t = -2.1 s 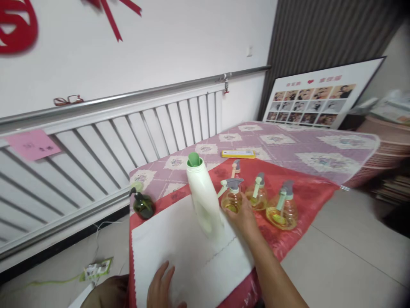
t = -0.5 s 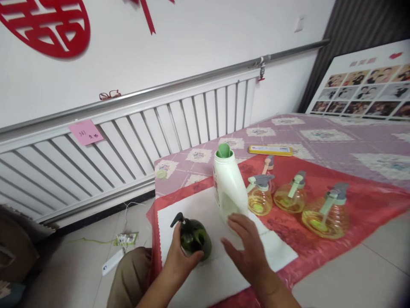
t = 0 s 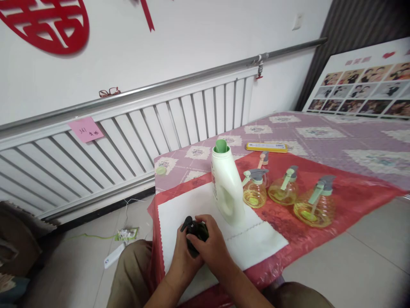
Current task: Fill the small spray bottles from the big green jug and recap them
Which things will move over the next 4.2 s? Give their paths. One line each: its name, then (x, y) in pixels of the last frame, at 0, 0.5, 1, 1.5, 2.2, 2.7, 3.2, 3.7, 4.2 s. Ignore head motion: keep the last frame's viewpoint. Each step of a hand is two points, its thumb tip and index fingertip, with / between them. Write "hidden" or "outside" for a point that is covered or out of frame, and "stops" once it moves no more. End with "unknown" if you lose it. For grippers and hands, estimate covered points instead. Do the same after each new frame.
black pump head with tube: (188, 224) (190, 224) (192, 221) (197, 217) (222, 221) (233, 226) (223, 230) (200, 237) (171, 202)
left hand: (205, 247)/(189, 220) (206, 246)/(193, 221) (206, 245)/(193, 221) (206, 246)/(191, 220) (203, 252)/(189, 221) (203, 253)/(188, 220) (200, 250)/(187, 219) (200, 238)/(204, 230) (171, 200)/(169, 202)
right hand: (193, 234)/(196, 219) (195, 233)/(195, 213) (193, 233)/(197, 210) (195, 229)/(198, 211) (219, 226)/(220, 213) (230, 232)/(232, 220) (220, 232)/(215, 219) (208, 233)/(200, 222) (212, 227)/(206, 215)

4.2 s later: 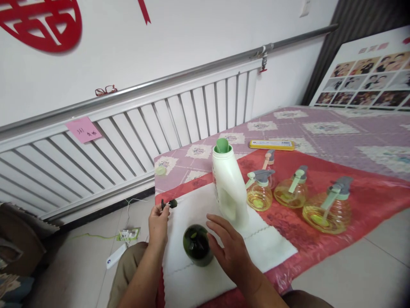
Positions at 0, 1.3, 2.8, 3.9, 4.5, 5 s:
dark green round bottle: (197, 244) (197, 244) (193, 247) (186, 241) stops
black pump head with tube: (169, 204) (177, 214) stops
big pale green jug: (229, 185) (229, 185) (299, 307) outside (246, 307) (234, 293)
left hand: (169, 203)/(167, 205) (176, 244)/(179, 242) (195, 265)/(184, 227) (195, 255)/(179, 224) stops
right hand: (212, 235)/(205, 222) (242, 222)/(245, 214) (301, 284)/(296, 253) (226, 264)/(242, 260) (208, 252)/(229, 257) (202, 241)/(221, 240)

